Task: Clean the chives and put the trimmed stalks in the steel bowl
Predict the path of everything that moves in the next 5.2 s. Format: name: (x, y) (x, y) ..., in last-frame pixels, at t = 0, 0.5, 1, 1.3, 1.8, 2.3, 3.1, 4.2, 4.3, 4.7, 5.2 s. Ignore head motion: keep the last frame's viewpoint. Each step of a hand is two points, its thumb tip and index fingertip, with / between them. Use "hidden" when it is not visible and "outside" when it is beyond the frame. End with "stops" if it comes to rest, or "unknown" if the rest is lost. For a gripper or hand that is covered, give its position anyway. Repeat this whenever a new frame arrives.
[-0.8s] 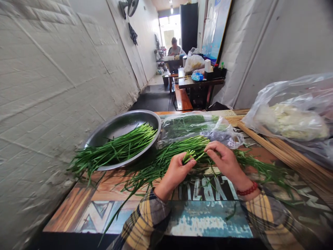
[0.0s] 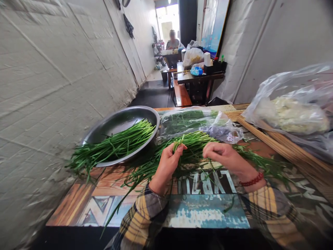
bunch of green chives: (176, 147) (174, 147) (171, 146) (172, 146) (187, 154) (183, 149) (187, 152) (161, 142) (159, 143) (189, 151) (187, 151)
right hand: (207, 151)/(207, 157) (206, 151)/(203, 152) (206, 148)/(204, 149) (203, 150)/(203, 150) (200, 153)/(200, 155) (216, 142)/(215, 145) (214, 140)/(210, 146) (208, 144)/(205, 144) (207, 144)/(204, 144) (199, 153)/(195, 152) (207, 143)/(205, 141)

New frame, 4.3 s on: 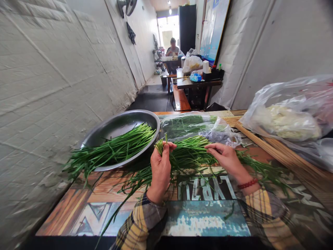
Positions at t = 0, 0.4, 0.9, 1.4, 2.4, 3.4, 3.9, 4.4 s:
bunch of green chives: (160, 147) (190, 155) (188, 155) (191, 159) (183, 151) (190, 155) (175, 149) (175, 149)
left hand: (168, 144)/(174, 146) (192, 156)/(194, 164) (195, 158)/(194, 165) (194, 161)/(191, 170) (185, 152)/(186, 157) (196, 158)/(190, 165) (181, 147)/(183, 150) (182, 148)/(183, 151)
right hand: (207, 149)/(205, 148) (200, 158)/(196, 157) (208, 147)/(205, 146) (201, 156)/(199, 159) (200, 158)/(200, 160) (197, 158)/(197, 162) (200, 157)/(202, 162) (201, 156)/(200, 159)

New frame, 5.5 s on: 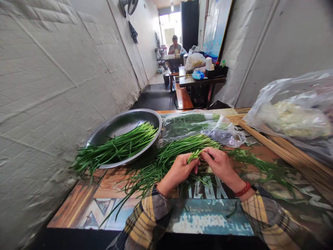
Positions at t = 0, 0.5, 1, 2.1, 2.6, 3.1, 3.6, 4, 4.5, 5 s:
bunch of green chives: (193, 157) (181, 151) (182, 151) (191, 156) stops
left hand: (202, 159)/(199, 169) (190, 150)/(189, 154) (190, 151)/(191, 156) (201, 161)/(196, 164) (201, 160)/(196, 165) (202, 161)/(197, 165) stops
right hand: (202, 152)/(201, 157) (197, 171)/(201, 173) (199, 166)/(198, 167) (201, 160)/(199, 146) (201, 160)/(199, 146) (200, 160)/(199, 145) (204, 153)/(201, 150) (203, 152)/(199, 155) (201, 159)/(201, 161) (207, 147)/(206, 152)

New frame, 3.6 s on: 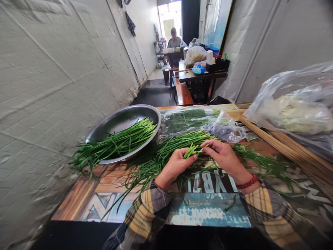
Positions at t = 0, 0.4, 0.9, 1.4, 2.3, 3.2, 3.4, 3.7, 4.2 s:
bunch of green chives: (190, 151) (190, 152) (187, 151) (189, 150) (182, 147) (185, 148) (170, 143) (164, 145) (164, 140)
left hand: (200, 156)/(196, 160) (202, 157)/(200, 161) (200, 155)/(197, 160) (201, 156)/(198, 160) (193, 148)/(189, 151) (194, 150)/(191, 152) (180, 142)/(180, 142) (166, 136)/(166, 138) (173, 138)/(173, 140)
right hand: (203, 148)/(201, 146) (203, 147)/(198, 150) (200, 154)/(200, 157) (206, 143)/(206, 147) (199, 156)/(196, 159) (192, 159)/(191, 158) (196, 157)/(194, 161) (200, 157)/(198, 161) (201, 162)/(195, 163)

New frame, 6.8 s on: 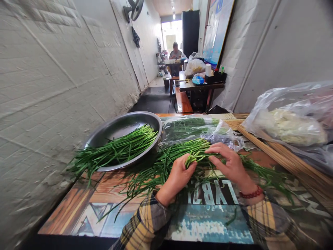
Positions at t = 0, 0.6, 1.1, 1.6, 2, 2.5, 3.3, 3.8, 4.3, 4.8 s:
bunch of green chives: (191, 159) (192, 159) (190, 159) (194, 159) (183, 155) (190, 158) (193, 160) (195, 160) (205, 167) (211, 157)
left hand: (197, 161)/(193, 168) (198, 162)/(196, 167) (198, 161)/(194, 167) (200, 162)/(198, 164) (193, 156)/(192, 158) (199, 162)/(196, 167) (201, 163)/(198, 170) (200, 164)/(198, 170) (201, 171)/(205, 167) (182, 158)/(183, 160)
right hand: (210, 156)/(207, 155) (201, 156)/(200, 158) (203, 159)/(201, 159) (205, 152)/(204, 156) (204, 156)/(204, 157) (205, 155)/(204, 156) (209, 165)/(198, 147) (203, 172)/(199, 144) (205, 158)/(195, 158) (277, 135)/(265, 151)

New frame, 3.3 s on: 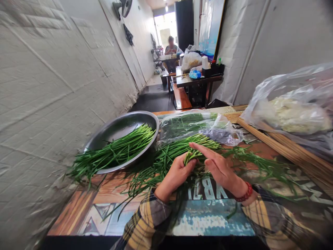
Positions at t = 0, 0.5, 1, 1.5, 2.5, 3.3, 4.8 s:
bunch of green chives: (190, 157) (192, 158) (204, 163) (209, 153) (214, 155) (195, 179) (201, 182)
left hand: (199, 160)/(197, 167) (198, 160)/(197, 167) (200, 168)/(204, 163) (181, 155)/(182, 157) (170, 176)/(177, 171) (154, 180)/(160, 173) (162, 170)/(174, 158)
right hand: (206, 162)/(194, 144) (201, 169)/(196, 141) (202, 155)/(193, 155) (276, 126)/(264, 143) outside unknown

